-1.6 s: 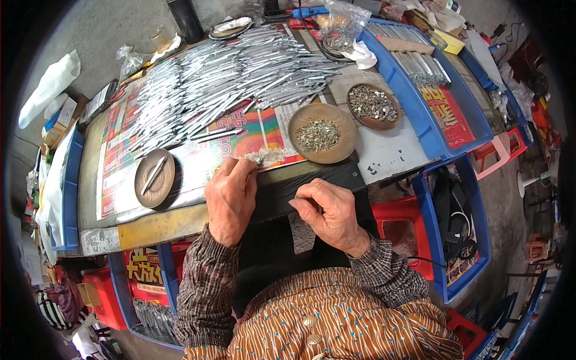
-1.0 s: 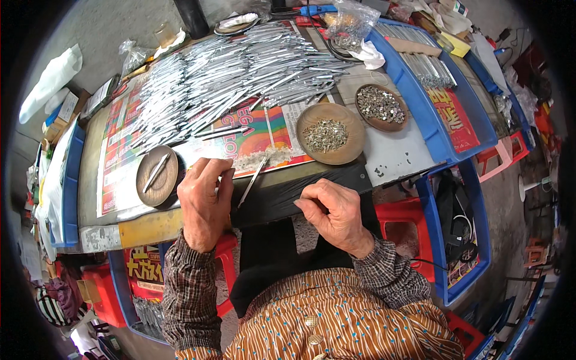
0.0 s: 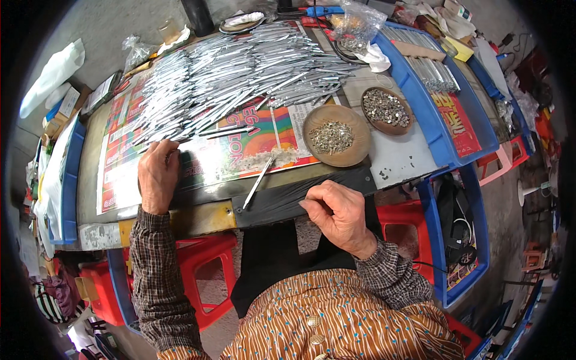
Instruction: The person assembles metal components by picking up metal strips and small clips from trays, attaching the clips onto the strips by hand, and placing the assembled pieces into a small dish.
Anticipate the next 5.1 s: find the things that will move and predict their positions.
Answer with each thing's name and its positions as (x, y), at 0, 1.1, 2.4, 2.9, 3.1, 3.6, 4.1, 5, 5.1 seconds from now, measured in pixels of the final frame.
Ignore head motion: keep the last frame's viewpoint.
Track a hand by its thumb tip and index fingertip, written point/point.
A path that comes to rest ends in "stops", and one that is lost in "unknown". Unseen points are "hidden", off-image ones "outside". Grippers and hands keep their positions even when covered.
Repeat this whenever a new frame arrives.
silver metal strip: (258, 182) (258, 182) (258, 182) (263, 173) (264, 173) (268, 185) (268, 198) (259, 212) (257, 214)
silver metal strip: hidden (199, 138) (239, 136) (229, 142) stops
left hand: (173, 151)/(172, 146) (195, 139)/(195, 135) (232, 147)/(230, 140) (260, 171)/(259, 165) (258, 172)/(257, 167) (268, 188)/(266, 179) (269, 196)/(272, 185) (263, 209)/(263, 197) (255, 212)/(260, 200)
right hand: (302, 200)/(312, 198) (306, 199)/(314, 198) (340, 173)/(347, 149) (340, 173)/(346, 157) (340, 172)/(344, 157) (338, 168)/(341, 162) (341, 165)/(344, 160) stops

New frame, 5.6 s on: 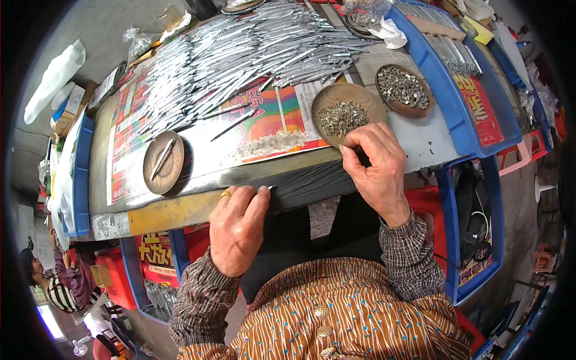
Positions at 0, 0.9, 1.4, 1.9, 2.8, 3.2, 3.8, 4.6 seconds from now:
silver metal strip: (267, 190) (168, 154) (166, 163) stops
silver metal strip: (232, 126) (232, 126) (237, 122) (242, 120) (314, 200) (313, 203) (316, 196) (315, 179)
left hand: (254, 209)/(264, 190) (168, 157)/(169, 156) (232, 129)/(232, 120) (242, 122)/(240, 120) (306, 203)/(312, 191) (307, 206)/(313, 195) (308, 204)/(312, 193) (302, 185)/(313, 174)
right hand: (348, 146)/(353, 144) (349, 145)/(355, 143) (352, 146)/(357, 142) (354, 149)/(360, 143) (324, 193)/(325, 189) (325, 197)/(326, 193) (321, 193)/(324, 188) (388, 126)/(392, 113)

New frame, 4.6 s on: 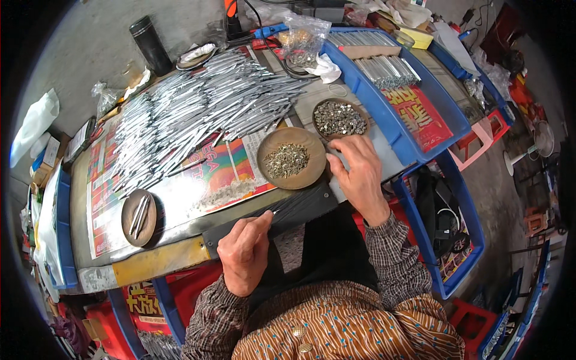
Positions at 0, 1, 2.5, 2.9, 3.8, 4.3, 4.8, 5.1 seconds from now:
silver metal strip: (269, 217) (264, 223) (270, 232) (266, 232) (256, 221) (245, 217) (249, 220) (254, 219)
left hand: (261, 224)/(267, 213) (259, 231)/(262, 220) (264, 243)/(266, 232) (257, 242)/(260, 233) (246, 236)/(252, 230) (242, 231)/(248, 227) (246, 232)/(248, 221) (249, 233)/(249, 221)
right hand: (330, 157)/(332, 145) (333, 155)/(335, 152) (274, 235)/(280, 222) (277, 233)/(282, 218) (272, 233)/(264, 222) (263, 229)/(260, 222) (267, 233)/(259, 217) (263, 228)/(262, 215)

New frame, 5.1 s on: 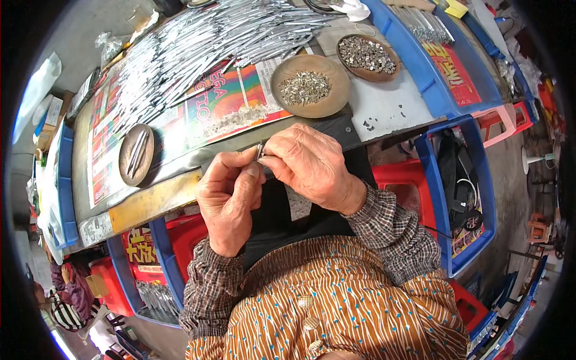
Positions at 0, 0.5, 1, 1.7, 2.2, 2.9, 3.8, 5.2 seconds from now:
silver metal strip: (259, 153) (266, 161) (251, 175) (266, 141) (143, 139) hidden hidden hidden
left hand: (251, 167)/(253, 153) (255, 175)/(258, 164) (240, 184)/(244, 176) (266, 161)/(268, 151) (157, 148)/(156, 149) (227, 151)/(217, 139) (252, 134)/(244, 123) (246, 140)/(240, 130)
right hand: (269, 163)/(269, 145) (261, 167)/(268, 112) (284, 135)/(291, 102) (293, 136)/(294, 120) (295, 127)/(296, 121) (309, 118)/(312, 113) (282, 117)/(283, 111) (272, 130)/(273, 126)

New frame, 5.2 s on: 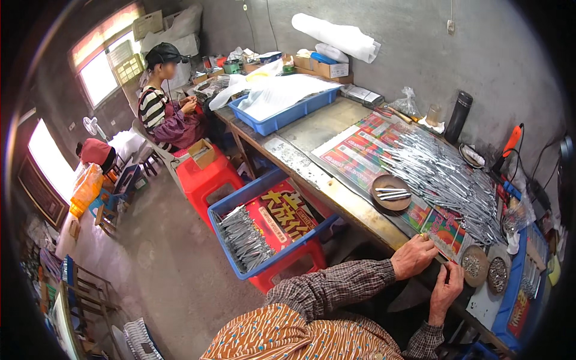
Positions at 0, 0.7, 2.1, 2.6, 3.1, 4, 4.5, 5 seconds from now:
right hand: (444, 267)/(446, 266) (445, 266)/(447, 265) (445, 266)/(447, 265) (444, 267)/(447, 265) (445, 266)/(447, 265) (459, 281)/(463, 280) (459, 283)/(469, 274) (456, 283)/(465, 278)

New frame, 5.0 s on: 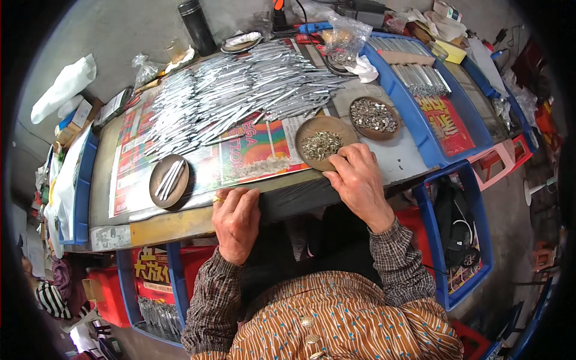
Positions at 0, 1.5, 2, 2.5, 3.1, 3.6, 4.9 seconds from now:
silver metal strip: hidden (257, 167) (288, 225) (288, 229) (289, 217) (288, 222) (283, 206)
left hand: (250, 199)/(254, 191) (254, 167)/(257, 162) (282, 221)/(291, 208) unknown
right hand: (329, 175)/(333, 162) (330, 180)/(334, 175) (299, 210)/(299, 206) (300, 215)/(300, 213) (294, 210)/(293, 205) (298, 208)/(291, 204) (366, 156)/(368, 151)

